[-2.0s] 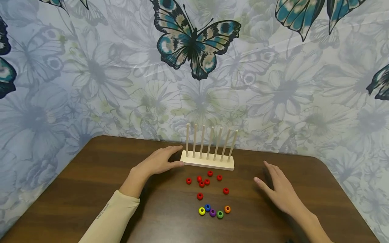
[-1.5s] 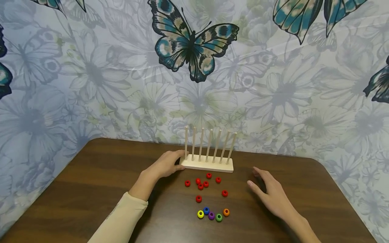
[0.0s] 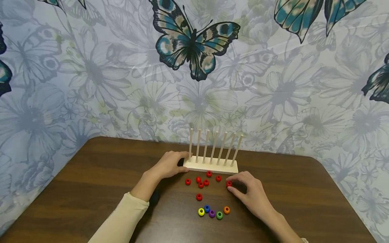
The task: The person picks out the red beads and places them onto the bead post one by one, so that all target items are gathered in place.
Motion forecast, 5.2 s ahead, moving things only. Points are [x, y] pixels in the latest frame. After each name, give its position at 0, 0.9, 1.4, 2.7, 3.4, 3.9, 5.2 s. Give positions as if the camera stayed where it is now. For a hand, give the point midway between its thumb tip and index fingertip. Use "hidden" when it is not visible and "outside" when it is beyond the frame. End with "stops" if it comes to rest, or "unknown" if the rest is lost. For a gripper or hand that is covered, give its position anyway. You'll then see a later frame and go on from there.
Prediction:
red bead: [229, 184] [242, 130] [243, 135] [232, 165] stops
right hand: [223, 184] [236, 130] [237, 135] [251, 147] [243, 152] [234, 160] [211, 187]

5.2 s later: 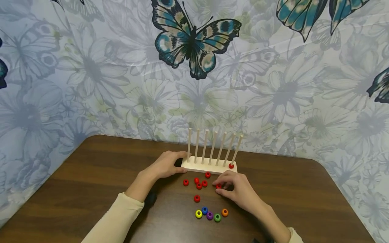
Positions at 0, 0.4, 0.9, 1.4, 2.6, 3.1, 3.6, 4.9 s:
red bead: [218, 187] [222, 179] [237, 160] [250, 139] [232, 163] stops
red bead: [208, 175] [208, 175] [208, 175] [208, 175] [208, 175] [208, 175] [208, 175] [216, 167]
right hand: [209, 188] [214, 179] [229, 160] [242, 139] [236, 130] [226, 143] [206, 166] [209, 168]

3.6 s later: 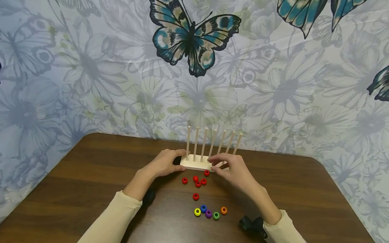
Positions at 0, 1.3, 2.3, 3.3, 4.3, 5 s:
red bead: [207, 173] [215, 165] [244, 134] [241, 134] [232, 160] [232, 160]
right hand: [205, 165] [208, 166] [238, 134] [235, 134] [213, 151] [196, 184]

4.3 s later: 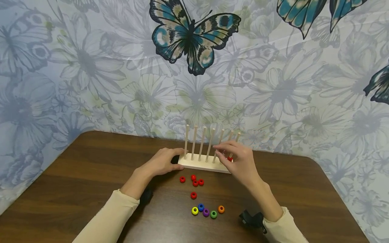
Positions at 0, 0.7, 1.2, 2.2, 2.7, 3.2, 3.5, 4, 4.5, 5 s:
red bead: [201, 182] [201, 182] [205, 175] [239, 134] [240, 133] [240, 133] [237, 134] [231, 156] stops
right hand: [211, 150] [193, 183] [198, 177] [233, 136] [235, 134] [234, 133] [231, 134] [230, 134] [211, 149] [193, 175]

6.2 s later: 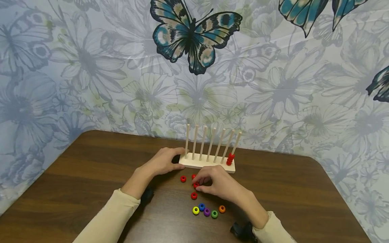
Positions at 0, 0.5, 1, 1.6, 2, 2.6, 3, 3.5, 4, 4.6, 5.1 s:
red bead: [196, 185] [214, 158] [239, 135] [242, 132] [239, 133] [233, 152] stops
red bead: [194, 177] [194, 177] [194, 177] [194, 177] [194, 177] [194, 177] [194, 177] [194, 177] [195, 179] [201, 176] [217, 154]
right hand: [190, 186] [208, 159] [233, 137] [236, 132] [234, 133] [233, 132] [212, 147] [192, 171] [188, 181] [193, 178] [209, 155]

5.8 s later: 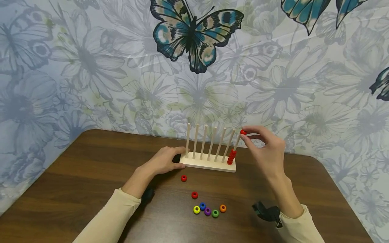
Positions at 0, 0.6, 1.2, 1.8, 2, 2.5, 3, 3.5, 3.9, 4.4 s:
red bead: [243, 132] [243, 131] [242, 130] [242, 129] [240, 131] [235, 149] stops
right hand: [237, 133] [238, 132] [237, 131] [236, 131] [235, 132] [237, 130] [211, 147] [185, 170] [177, 175] [177, 179]

